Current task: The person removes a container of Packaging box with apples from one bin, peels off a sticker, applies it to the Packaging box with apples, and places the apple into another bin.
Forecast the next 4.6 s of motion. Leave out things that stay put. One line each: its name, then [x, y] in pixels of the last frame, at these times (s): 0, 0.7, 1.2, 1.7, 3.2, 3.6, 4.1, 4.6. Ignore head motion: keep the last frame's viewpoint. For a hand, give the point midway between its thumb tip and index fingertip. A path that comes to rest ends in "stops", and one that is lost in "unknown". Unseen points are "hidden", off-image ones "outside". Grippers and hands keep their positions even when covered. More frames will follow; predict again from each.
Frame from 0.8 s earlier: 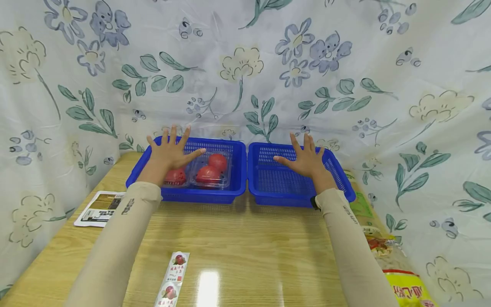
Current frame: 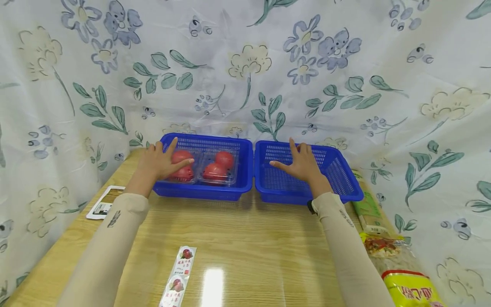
left hand: [178, 149] [158, 161] [153, 167] [150, 169] stops
right hand: [277, 150] [267, 157] [259, 158] [244, 159] [207, 163] [199, 165] [191, 166] [188, 168]

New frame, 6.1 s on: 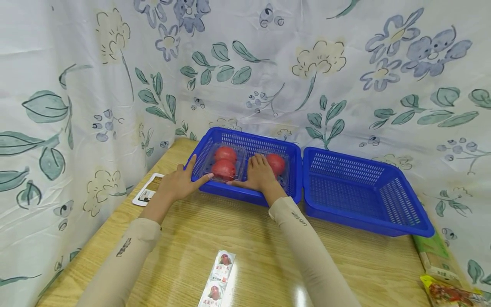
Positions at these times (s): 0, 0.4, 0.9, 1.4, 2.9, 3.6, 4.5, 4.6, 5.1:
clear plastic box of red apples: [225, 163] [225, 163] [225, 163] [225, 163] [225, 157] [225, 156] [231, 151] [232, 151] [240, 155]
right hand: [235, 171] [230, 170] [226, 167] [224, 162] [223, 155] [225, 155] [235, 150] [237, 150] [248, 152]

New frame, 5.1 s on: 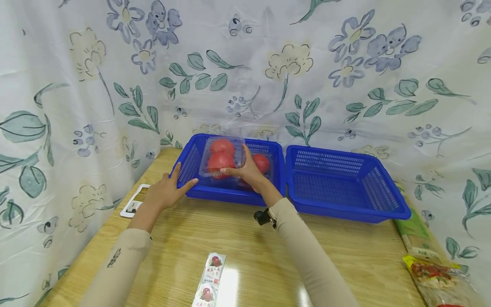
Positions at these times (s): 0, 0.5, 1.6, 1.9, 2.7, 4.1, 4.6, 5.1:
clear plastic box of red apples: [222, 158] [236, 159] [251, 177] [254, 188] [267, 231] [274, 260] [272, 256] [271, 240]
left hand: [181, 171] [181, 172] [185, 162] [197, 165] [235, 208] [244, 246] [244, 245] [242, 234]
right hand: [229, 155] [243, 157] [262, 171] [267, 181] [283, 217] [286, 240] [287, 236] [298, 223]

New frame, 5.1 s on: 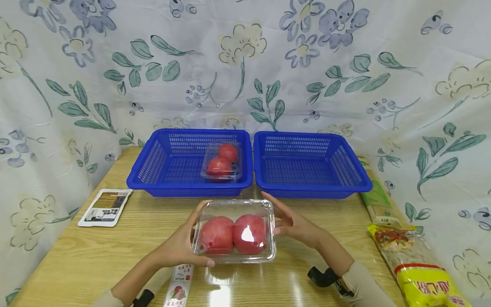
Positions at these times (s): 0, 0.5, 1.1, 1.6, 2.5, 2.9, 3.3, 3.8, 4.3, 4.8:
clear plastic box of red apples: [235, 232] [239, 232] [241, 224] [241, 218] stops
white sticker backing strip: [180, 283] [180, 283] [180, 283] [180, 283] [180, 283] [180, 283] [180, 283] [183, 277] [191, 267] [207, 252]
apple label sticker: [183, 273] [183, 273] [183, 273] [183, 273] [183, 273] [183, 273] [183, 273] [188, 258] [193, 247] [209, 234]
left hand: [205, 229] [213, 229] [216, 221] [216, 217] [196, 224] [180, 246] [181, 260] [182, 257] [190, 253] [204, 244]
right hand: [262, 211] [263, 233] [260, 224] [259, 220] [266, 219] [274, 217] [277, 217] [274, 217] [268, 218] [241, 230]

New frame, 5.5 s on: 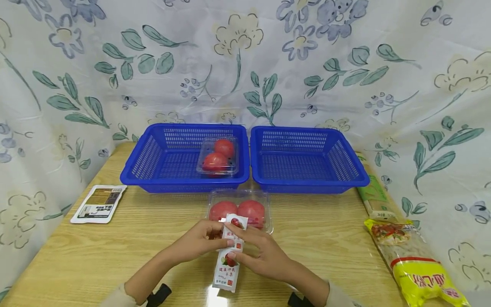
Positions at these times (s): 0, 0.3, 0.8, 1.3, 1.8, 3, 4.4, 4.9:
white sticker backing strip: [230, 252] [233, 251] [238, 243] [236, 248] [234, 246] [182, 234] [189, 247] [189, 247]
apple label sticker: [235, 231] [238, 230] [243, 222] [241, 223] [243, 220] [248, 200] [242, 202] [243, 204]
left hand: [229, 242] [229, 247] [230, 249] [230, 249] [232, 248] [176, 227] [205, 206] [233, 202]
right hand: [222, 240] [226, 237] [228, 234] [226, 234] [231, 228] [242, 205] [235, 206] [236, 207]

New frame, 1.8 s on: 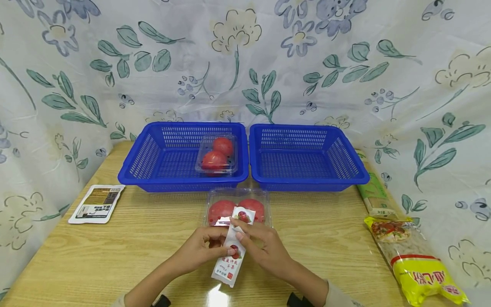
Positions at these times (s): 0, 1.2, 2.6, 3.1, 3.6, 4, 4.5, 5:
white sticker backing strip: [233, 246] [180, 235] [188, 250] stops
apple label sticker: [242, 220] [247, 199] [241, 201] [242, 203] stops
left hand: [231, 248] [175, 227] [204, 206] [232, 201] [232, 204] [231, 203] [227, 206] [234, 201]
right hand: [230, 228] [241, 204] [234, 205] [236, 206] stops

